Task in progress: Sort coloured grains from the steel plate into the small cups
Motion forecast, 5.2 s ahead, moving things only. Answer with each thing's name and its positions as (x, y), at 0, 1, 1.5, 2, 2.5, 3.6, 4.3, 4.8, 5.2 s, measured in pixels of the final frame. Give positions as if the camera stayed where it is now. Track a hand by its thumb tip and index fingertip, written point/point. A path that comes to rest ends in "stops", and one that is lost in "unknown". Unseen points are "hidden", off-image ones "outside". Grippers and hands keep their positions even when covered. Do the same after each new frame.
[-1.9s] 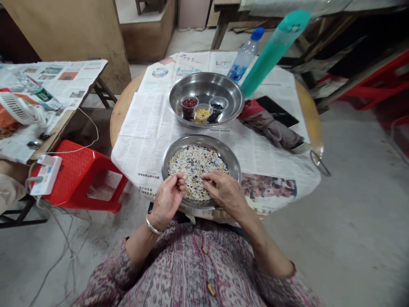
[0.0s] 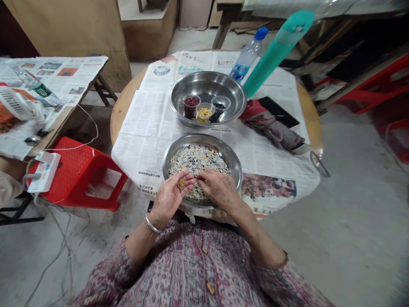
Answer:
right hand: (201, 178)/(197, 180) (199, 177)/(199, 180) (201, 171)/(196, 172) (197, 179)/(198, 182) (196, 179)/(197, 183) (195, 177)/(193, 178) (203, 171)/(199, 172) (209, 171)/(202, 164) (224, 186)/(223, 177)

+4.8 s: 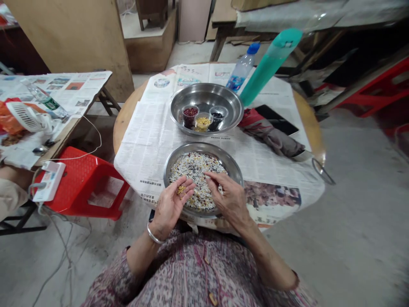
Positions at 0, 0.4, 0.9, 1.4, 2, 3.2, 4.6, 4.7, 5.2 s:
handful of yellow grains: (181, 191) (182, 191) (198, 112) hidden hidden hidden hidden hidden hidden
left hand: (179, 181)/(186, 179) (182, 181)/(185, 181) (201, 99)/(206, 97) (207, 93)/(210, 99) (206, 114)/(216, 106) (208, 162)/(212, 163) (200, 180)/(202, 178) (201, 182)/(204, 182) (200, 179)/(204, 177)
right hand: (209, 181)/(203, 174) (226, 196)/(224, 187) (227, 198)/(227, 183) (228, 197)/(228, 183) (229, 196)/(227, 184) (229, 196)/(224, 186) (230, 198)/(221, 188) stops

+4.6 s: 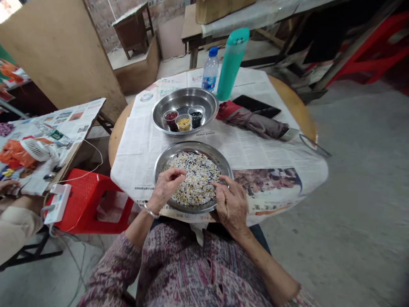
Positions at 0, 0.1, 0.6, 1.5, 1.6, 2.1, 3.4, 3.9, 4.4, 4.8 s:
left hand: (186, 177)/(188, 176) (189, 180)/(191, 179) (190, 178)/(194, 175) (191, 179)/(193, 178) (191, 178)/(193, 178) (184, 173)/(186, 174) (193, 179)/(193, 181) (193, 182)/(194, 184) (193, 187)/(195, 187) (194, 182)/(193, 184)

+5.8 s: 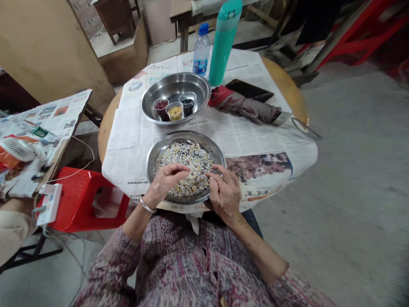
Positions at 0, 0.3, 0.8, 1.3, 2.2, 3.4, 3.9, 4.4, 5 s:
left hand: (189, 173)/(191, 172) (195, 181)/(200, 178) (202, 182)/(204, 180) (202, 182)/(202, 180) (200, 181)/(202, 182) (203, 180)/(203, 179) (201, 176)/(202, 179) (192, 173)/(192, 175) (199, 171)/(201, 167)

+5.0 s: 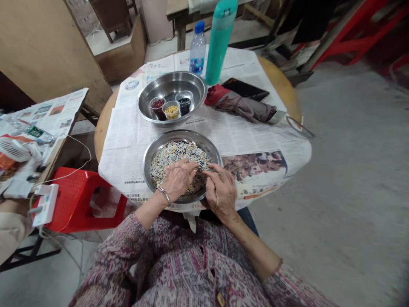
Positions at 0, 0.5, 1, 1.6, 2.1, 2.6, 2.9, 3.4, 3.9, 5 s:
left hand: (195, 170)/(198, 167) (196, 171)/(198, 171) (185, 162)/(191, 164) (193, 167)/(198, 164) (194, 167)/(196, 167) (195, 168)/(196, 168) (194, 167)/(197, 168) (178, 167)/(176, 164) (167, 183)/(169, 185) (168, 185)/(168, 189)

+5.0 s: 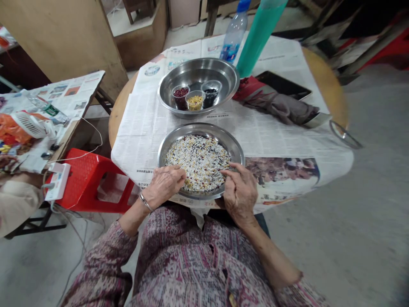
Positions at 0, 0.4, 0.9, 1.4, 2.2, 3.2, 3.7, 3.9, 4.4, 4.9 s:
left hand: (183, 178)/(182, 181) (185, 168)/(186, 173) (190, 177)/(191, 179) (189, 182)/(190, 185) (186, 179)/(188, 179) (186, 181)/(186, 183) (187, 179)/(186, 182) (185, 161)/(185, 168) (177, 171)/(179, 172) (180, 176)/(180, 177)

